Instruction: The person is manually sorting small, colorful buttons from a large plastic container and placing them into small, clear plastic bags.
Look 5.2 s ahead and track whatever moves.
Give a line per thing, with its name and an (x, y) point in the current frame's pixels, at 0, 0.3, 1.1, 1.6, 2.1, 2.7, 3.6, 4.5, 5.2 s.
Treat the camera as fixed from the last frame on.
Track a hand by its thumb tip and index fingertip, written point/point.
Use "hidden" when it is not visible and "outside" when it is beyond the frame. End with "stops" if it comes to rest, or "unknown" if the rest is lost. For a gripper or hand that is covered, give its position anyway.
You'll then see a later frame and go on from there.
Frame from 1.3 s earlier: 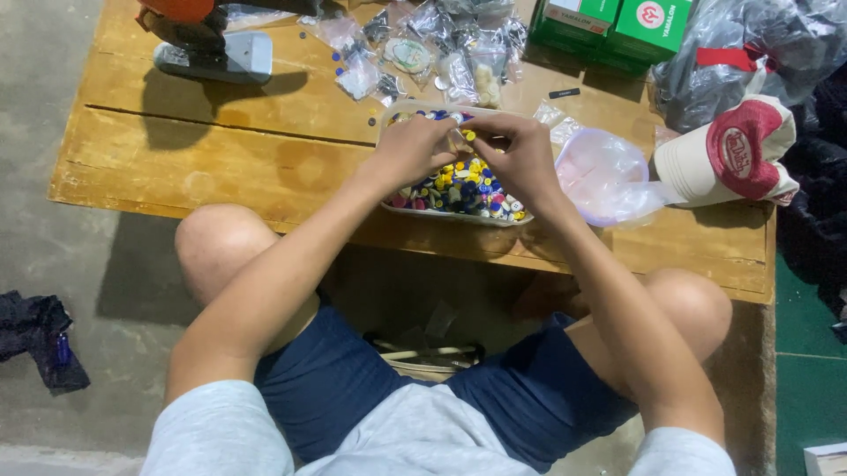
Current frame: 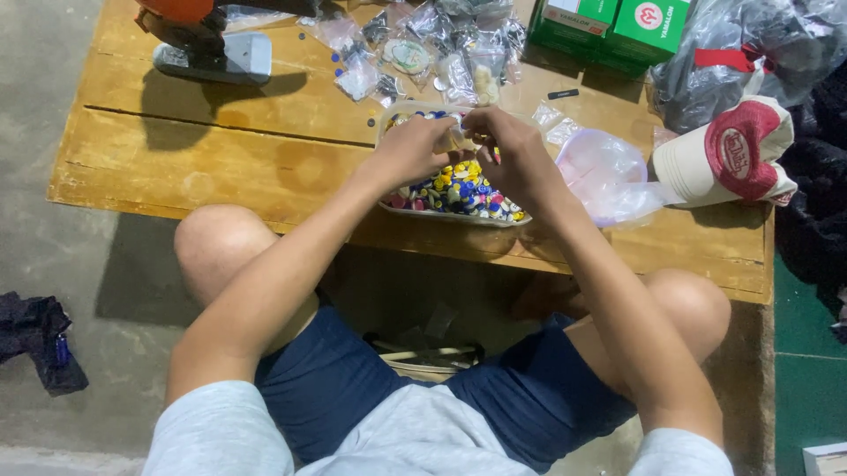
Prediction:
small clear plastic bag: (457, 135) (456, 135) (418, 91) (422, 90) (427, 96) (436, 111) (434, 119) (443, 122) (454, 138)
yellow button: hidden hidden hidden hidden hidden hidden (460, 135) (479, 121) hidden
left hand: (458, 159)/(456, 138) (468, 157)/(458, 143) (446, 84)/(426, 84) (457, 96)/(422, 80) (460, 102)/(425, 93) (457, 138)/(430, 79) (460, 147)/(443, 122) (456, 147)/(446, 123) (460, 162)/(452, 131)
right hand: (481, 150)/(466, 121) (474, 141)/(469, 120) (447, 172)/(448, 158) (461, 148)/(458, 133) (439, 175)/(441, 175) (446, 171)/(436, 163) (469, 150)/(455, 134) (475, 131)/(470, 127) (477, 148)/(463, 123)

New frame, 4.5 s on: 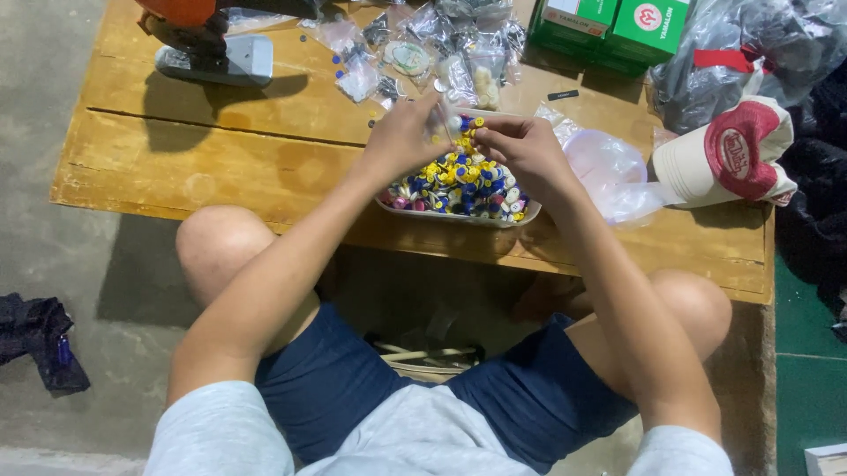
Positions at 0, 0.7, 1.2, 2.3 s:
small clear plastic bag: (443, 123) (454, 139) (458, 136) (412, 89)
left hand: (456, 148)/(446, 125) (460, 163)/(452, 132) (464, 160)/(454, 131) (439, 70)/(408, 49)
right hand: (475, 132)/(469, 128) (477, 149)/(463, 124) (477, 133)/(464, 109) (472, 153)/(464, 141)

